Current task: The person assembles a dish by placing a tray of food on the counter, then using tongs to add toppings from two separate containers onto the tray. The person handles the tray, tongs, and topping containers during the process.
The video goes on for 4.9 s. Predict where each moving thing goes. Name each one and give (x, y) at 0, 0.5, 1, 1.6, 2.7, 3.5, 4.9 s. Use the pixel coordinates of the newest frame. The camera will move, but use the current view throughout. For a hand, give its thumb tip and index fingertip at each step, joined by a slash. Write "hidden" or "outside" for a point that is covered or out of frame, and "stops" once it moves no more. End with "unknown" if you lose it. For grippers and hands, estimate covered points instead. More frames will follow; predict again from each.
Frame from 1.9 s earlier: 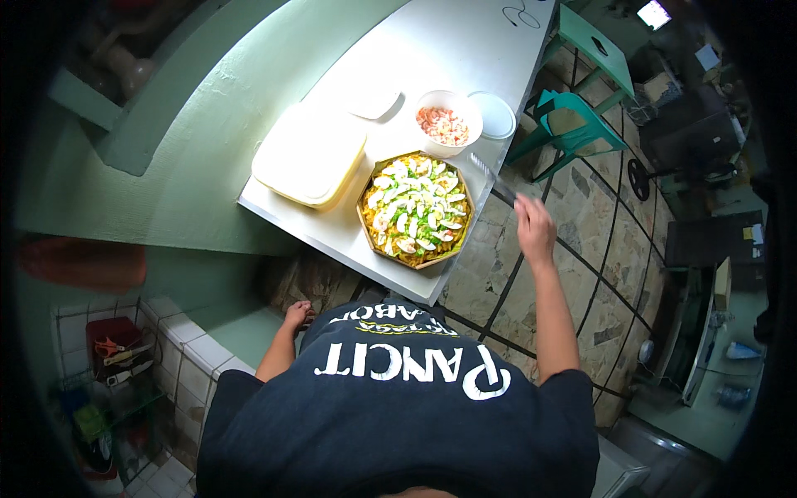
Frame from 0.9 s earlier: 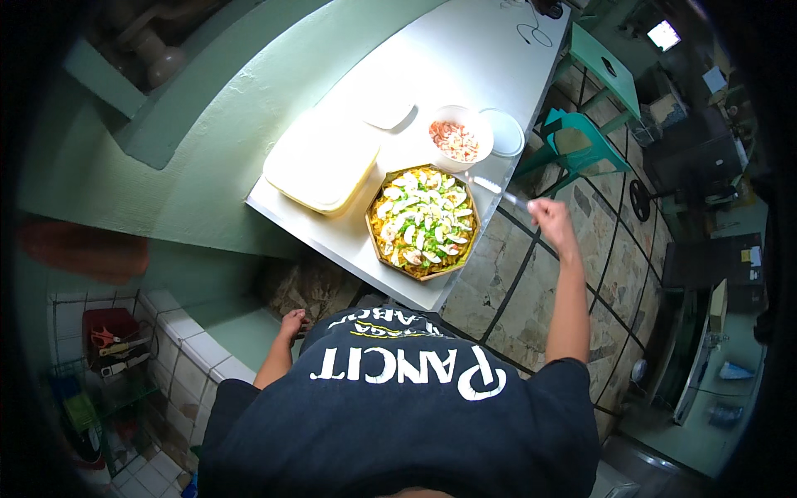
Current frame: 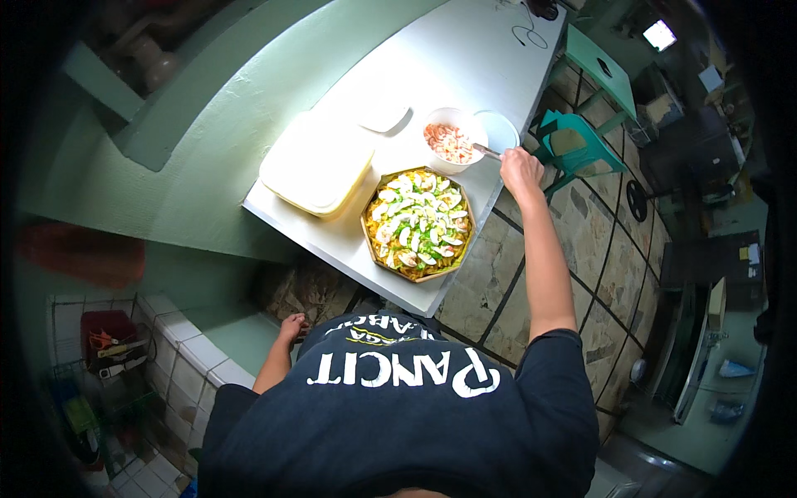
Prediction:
metal tongs: (487, 152) (488, 151) (455, 212) (473, 134) (469, 146) (441, 214) (448, 243)
right hand: (506, 156)/(509, 159) (512, 158)/(516, 160) (481, 220)/(481, 221) (486, 138)/(489, 141) (494, 156)/(495, 158) (471, 222)/(470, 220) (478, 248)/(476, 245)

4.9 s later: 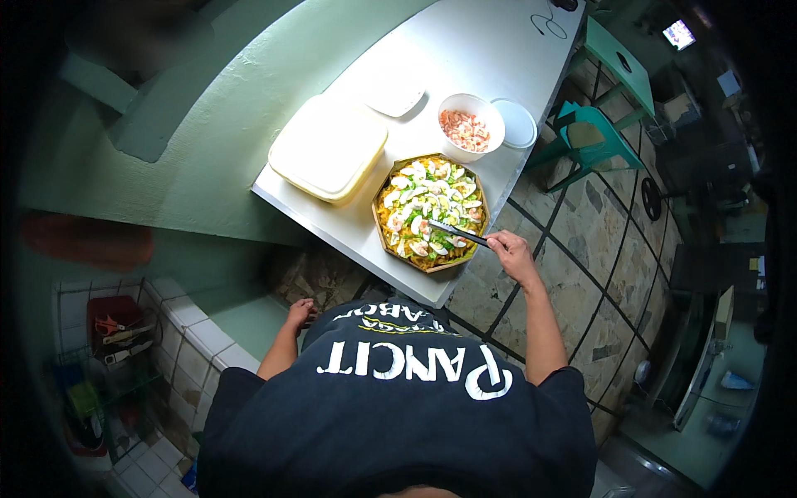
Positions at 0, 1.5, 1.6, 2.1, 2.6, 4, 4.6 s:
metal tongs: (461, 233) (492, 139) (499, 140) (509, 171) (469, 129) (479, 130) (490, 215)
left hand: (312, 300)/(314, 297) (312, 295)/(314, 291) (312, 298)/(314, 294) (310, 303)/(312, 299) (306, 301)/(308, 297) (312, 292)/(315, 289) (306, 315)/(308, 313)
right hand: (491, 240)/(489, 237) (513, 143)/(517, 146) (521, 146)/(525, 146) (534, 192)/(533, 187) (483, 131)/(488, 134) (494, 136)/(498, 139) (517, 232)/(517, 227)

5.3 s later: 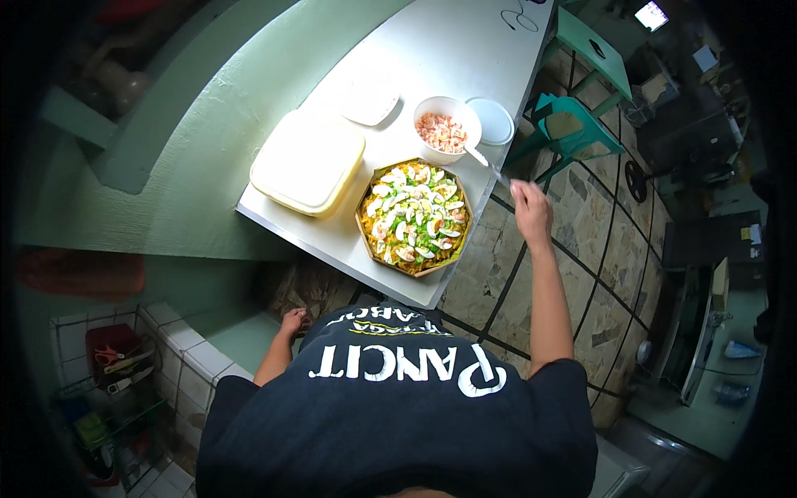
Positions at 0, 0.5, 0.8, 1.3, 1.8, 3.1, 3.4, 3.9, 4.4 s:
metal tongs: (491, 168) (450, 128) (471, 145) (469, 141) (467, 137) (483, 213) (514, 158) (516, 115) (483, 119)
left hand: (305, 309)/(307, 306) (302, 321)/(304, 318) (302, 320)/(304, 318) (307, 302)/(309, 298) (300, 318)/(302, 315) (303, 313)/(305, 309) (304, 318)/(305, 315) (318, 338)/(319, 335) (343, 368)/(343, 364)
right hand: (515, 187)/(516, 183) (467, 132)/(471, 135) (493, 158)/(492, 155) (476, 246)/(476, 233) (482, 144)/(486, 145) (508, 227)/(506, 224) (533, 181)/(524, 183) (512, 141)/(513, 139) (491, 141)/(496, 135)

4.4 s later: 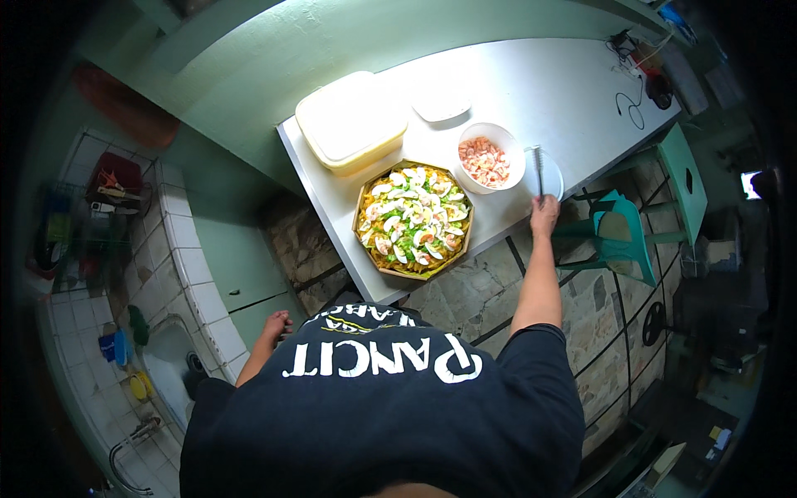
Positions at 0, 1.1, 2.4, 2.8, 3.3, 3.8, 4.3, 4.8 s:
metal tongs: (539, 174) (541, 123) (406, 136) (366, 125) (342, 133) (374, 134) (441, 185) (454, 199)
round translucent tub lid: (543, 177) (490, 153) stops
yellow rectangular container lid: (351, 117) (351, 117) (310, 77) stops
left hand: (286, 312)/(288, 309) (303, 237)/(290, 220) (280, 74)/(286, 64) (270, 91)/(277, 74) (277, 209)/(283, 199) (282, 271)/(285, 266) (281, 267)/(284, 262) (283, 260)/(287, 256)
right hand: (535, 199)/(543, 197) (524, 146)/(526, 141) (425, 156)/(430, 155) (386, 130)/(393, 129) (355, 140)/(366, 141) (395, 144)/(401, 147) (465, 206)/(468, 206) (473, 223)/(476, 222)

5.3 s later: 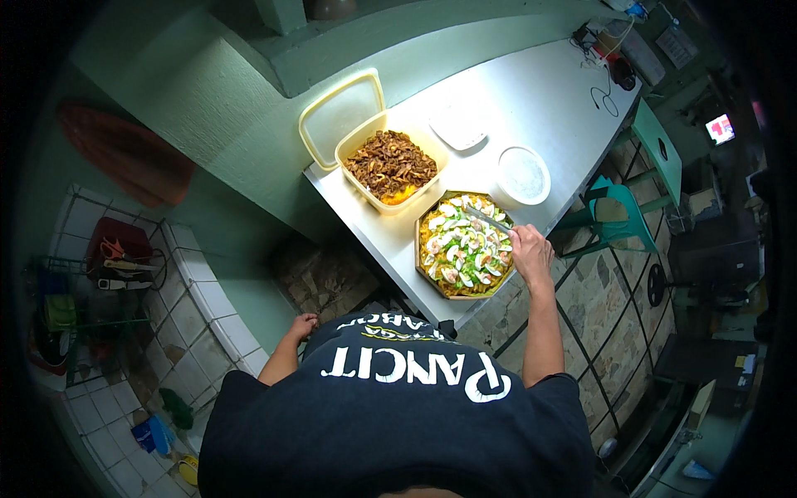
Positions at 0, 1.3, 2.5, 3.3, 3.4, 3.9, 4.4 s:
metal tongs: (489, 220) (495, 214) (363, 217) (415, 131) (425, 133) (475, 241) (440, 181)
right hand: (515, 232)/(517, 233) (518, 226)/(521, 228) (394, 223)/(398, 219) (439, 130)/(442, 130) (453, 138)/(456, 138) (501, 254)/(501, 253) (471, 193)/(471, 192)

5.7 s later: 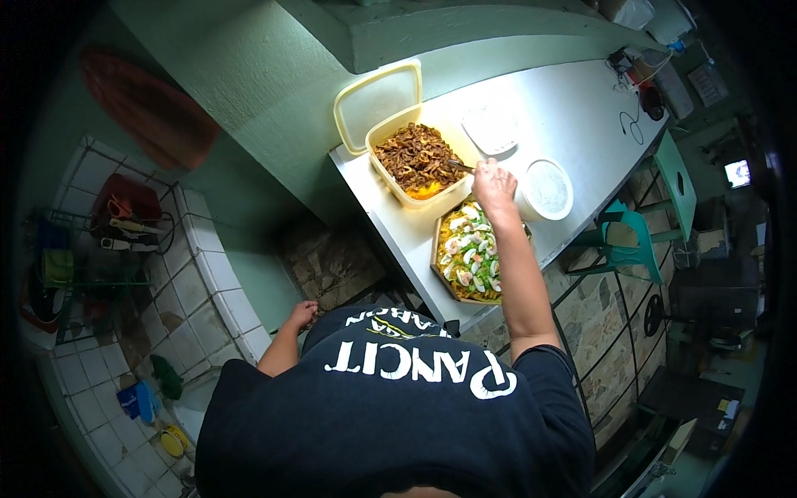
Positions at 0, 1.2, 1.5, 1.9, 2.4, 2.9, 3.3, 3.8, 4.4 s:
metal tongs: (462, 167) (446, 165) (477, 150) (471, 161) (472, 158) (475, 176) (495, 260) (472, 169) (491, 175)
left hand: (317, 305)/(318, 301) (320, 301)/(321, 298) (318, 307)/(320, 303) (321, 299)/(323, 295) (316, 312)/(318, 309) (325, 291)/(327, 287) (317, 299)/(319, 296) (330, 288)/(331, 284) (316, 309)/(318, 305)
right hand: (476, 171)/(478, 171) (463, 164)/(468, 165) (497, 175)/(501, 168) (489, 176)/(491, 173) (493, 164)/(495, 167) (499, 190)/(499, 190) (526, 269)/(523, 269) (494, 172)/(499, 174) (524, 186)/(522, 186)

